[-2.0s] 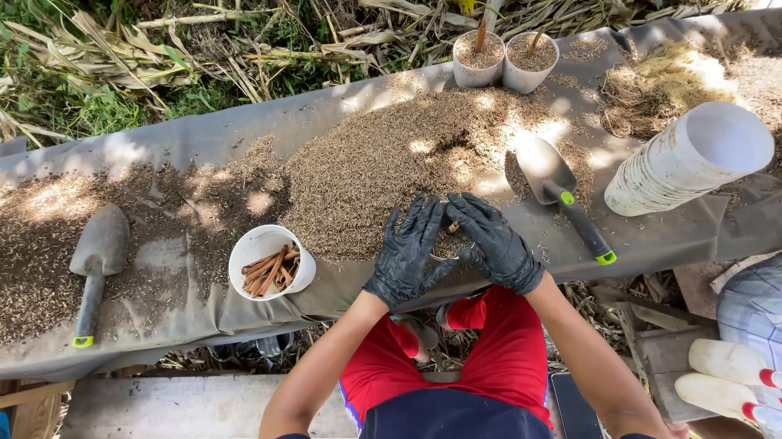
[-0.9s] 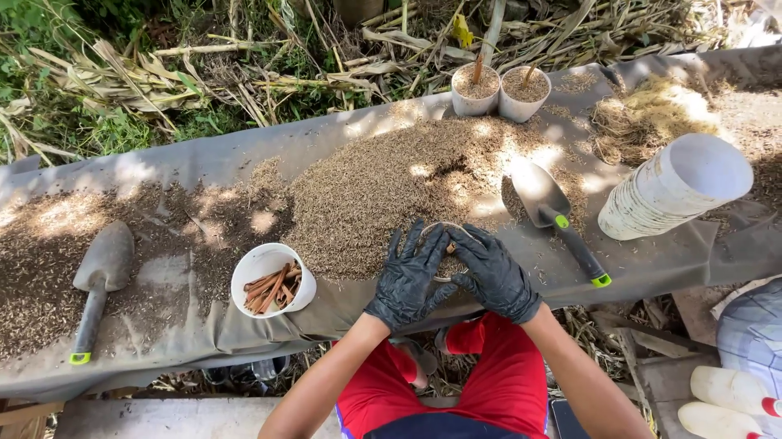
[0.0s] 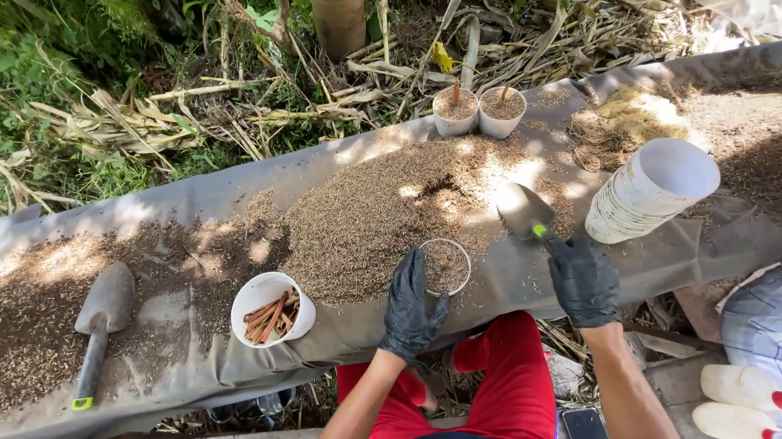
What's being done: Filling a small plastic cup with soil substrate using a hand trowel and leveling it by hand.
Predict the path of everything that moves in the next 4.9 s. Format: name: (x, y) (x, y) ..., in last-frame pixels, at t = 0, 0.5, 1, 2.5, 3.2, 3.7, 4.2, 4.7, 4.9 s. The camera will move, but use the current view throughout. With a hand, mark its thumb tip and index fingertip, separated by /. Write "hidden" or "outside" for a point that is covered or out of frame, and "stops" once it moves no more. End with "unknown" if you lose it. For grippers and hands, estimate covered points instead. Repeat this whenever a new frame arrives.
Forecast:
white plastic cup filled with soil and a cutting: (442, 267) (451, 269) (453, 265) (455, 265) (460, 261) (462, 259) (461, 258) stops
shiny hand trowel with black and green handle: (536, 227) (526, 235) (533, 272) (538, 249) (535, 261) (543, 219) (538, 213) stops
left hand: (447, 293)/(423, 251) (468, 294)/(423, 245) (466, 287)/(426, 243) (462, 294)/(438, 243) (471, 286)/(436, 235) (475, 289)/(442, 230) (476, 284)/(459, 225) (472, 306)/(461, 257) (474, 308)/(462, 259)
right hand: (551, 262)/(546, 241) (550, 268)/(550, 248) (576, 301)/(562, 275) (581, 279)/(564, 261) (586, 284)/(565, 263) (564, 250)/(567, 234) (476, 273)/(472, 224) (460, 312)/(462, 263) (457, 316)/(459, 265)

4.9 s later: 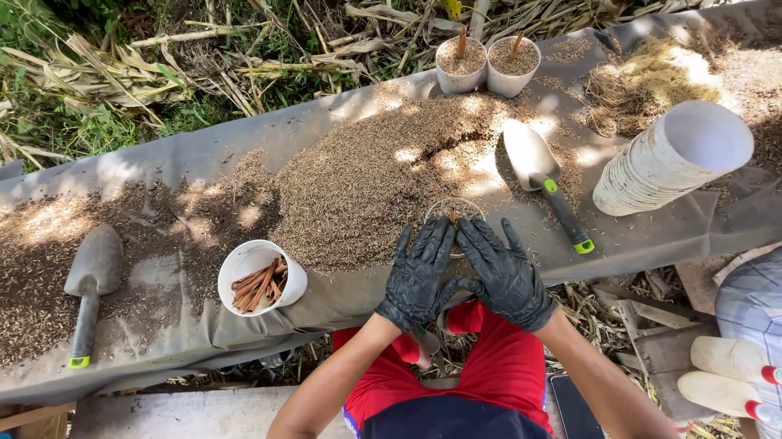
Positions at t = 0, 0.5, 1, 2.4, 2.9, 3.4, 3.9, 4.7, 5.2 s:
left hand: (469, 279)/(458, 229) (467, 270)/(452, 219) (459, 262)/(447, 212) (463, 272)/(453, 212) (461, 262)/(447, 212) (464, 279)/(459, 228) (467, 271)/(460, 229) (471, 244)/(442, 201) (472, 249)/(446, 204)
right hand: (451, 288)/(455, 236) (450, 268)/(456, 211) (448, 264)/(451, 208) (446, 261)/(449, 208) (444, 261)/(452, 209) (444, 256)/(450, 205) (453, 258)/(442, 200) (453, 255)/(462, 201) (453, 252)/(453, 205)

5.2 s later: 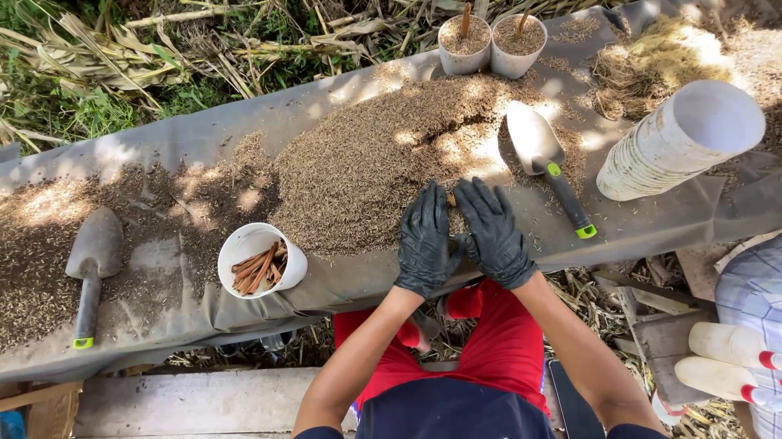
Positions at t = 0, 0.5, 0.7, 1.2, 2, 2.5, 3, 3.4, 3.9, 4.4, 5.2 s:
left hand: (471, 235)/(446, 190) (464, 252)/(435, 188) (460, 242)/(446, 182) (472, 247)/(459, 182) (447, 219)/(434, 181) (456, 247)/(426, 192) (474, 248)/(459, 199) (465, 248)/(457, 193) (465, 244)/(456, 193) (452, 243)/(455, 189) (463, 236)/(461, 182)
right hand: (452, 238)/(453, 191) (452, 239)/(455, 189) (464, 228)/(457, 182) (461, 226)/(473, 178) (456, 232)/(464, 178) (480, 220)/(490, 172) (451, 249)/(458, 200) (445, 239)/(451, 197) (460, 231)/(464, 181) (455, 243)/(472, 184) (474, 225)/(475, 179)

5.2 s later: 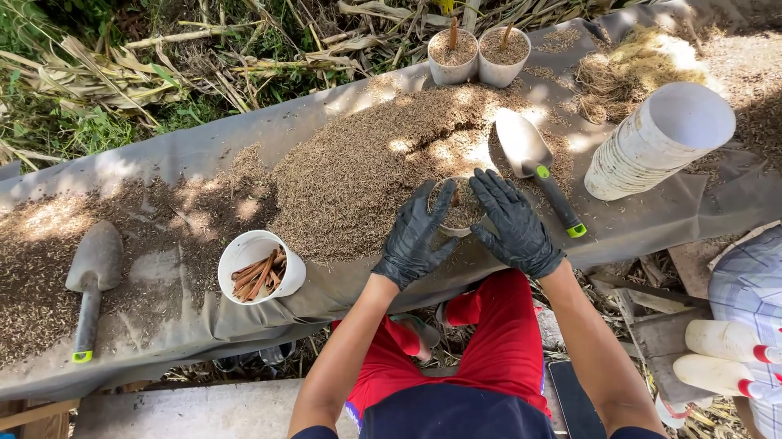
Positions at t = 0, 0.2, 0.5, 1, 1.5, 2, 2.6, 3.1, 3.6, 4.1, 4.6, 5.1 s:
left hand: (458, 236)/(456, 182) (456, 241)/(455, 192) (456, 233)/(456, 186) (459, 234)/(440, 183) (456, 232)/(453, 178) (465, 239)/(455, 188) (476, 231)/(462, 173) (469, 247)/(448, 198) (457, 235)/(447, 188) (471, 235)/(442, 189) (453, 237)/(432, 192) (470, 234)/(467, 183)
right hand: (469, 224)/(469, 179) (479, 218)/(487, 168) (462, 225)/(479, 171) (454, 225)/(457, 179) (480, 209)/(502, 162) (460, 227)/(477, 174) (461, 234)/(474, 181) (465, 246)/(460, 194) (489, 227)/(502, 169) (470, 238)/(486, 182) (473, 234)/(490, 180) (452, 241)/(460, 195)

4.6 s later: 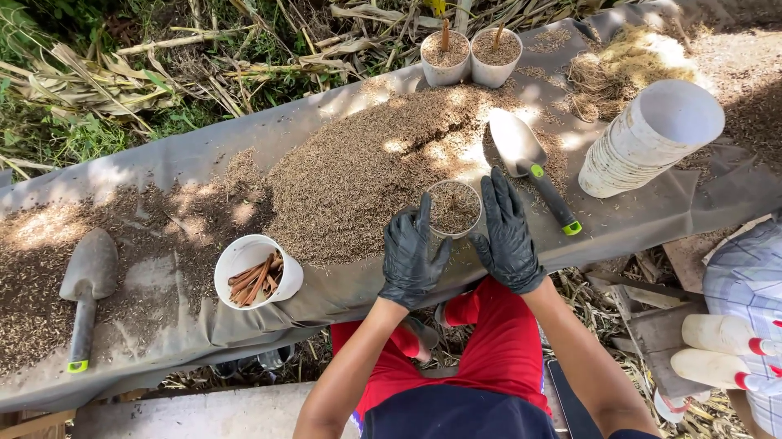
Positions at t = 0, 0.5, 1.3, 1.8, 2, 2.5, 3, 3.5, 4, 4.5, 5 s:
left hand: (449, 236)/(427, 192) (466, 234)/(462, 182) (455, 234)/(452, 190) (462, 235)/(440, 180) (461, 241)/(445, 186) (460, 242)/(447, 186) (463, 241)/(456, 185) (458, 241)/(449, 189) (451, 246)/(440, 197) (458, 261)/(453, 210) (457, 236)/(422, 185)
right hand: (469, 234)/(484, 179) (448, 241)/(455, 194) (473, 230)/(488, 172) (460, 230)/(463, 176) (453, 232)/(455, 183) (458, 230)/(458, 181) (456, 220)/(459, 172) (457, 233)/(456, 196) (459, 237)/(452, 212) (458, 235)/(453, 213) (459, 228)/(476, 186)

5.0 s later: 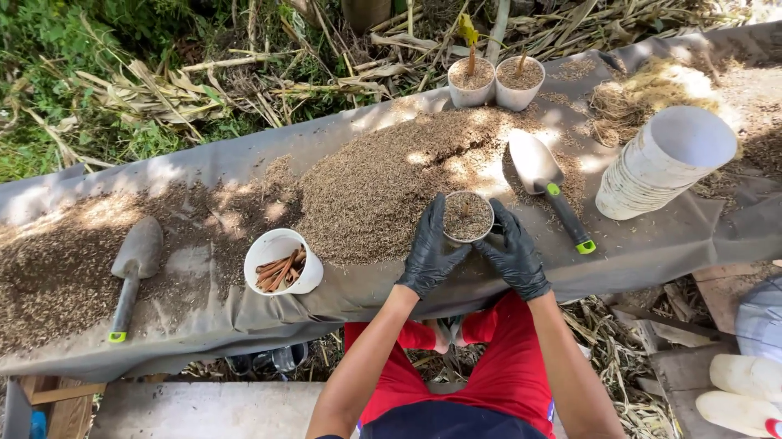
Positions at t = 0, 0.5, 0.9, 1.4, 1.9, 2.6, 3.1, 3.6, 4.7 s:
white plastic cup filled with soil and a cutting: (467, 218) (444, 158) (400, 48) (425, 69) (430, 81) (429, 75) (427, 84) stops
empty white plastic cup with drainage holes: (690, 140) (690, 140) (690, 140) (690, 140) (690, 140) (690, 140) (690, 140) (699, 130) (451, 237)
left hand: (472, 245)/(442, 194) (465, 183)/(417, 117) (418, 60)/(373, 16) (444, 80)/(406, 46) (444, 100)/(403, 62) (447, 96)/(405, 50) (409, 226)/(409, 228) (391, 294)/(398, 292) (382, 294)/(391, 288)
right hand: (475, 238)/(495, 199) (497, 230)/(508, 199) (508, 228)/(510, 202) (511, 230)/(516, 206) (511, 228)/(512, 209) (512, 225)/(514, 208) (656, 149)/(727, 105) (653, 157)/(734, 84) (547, 212)/(539, 175)

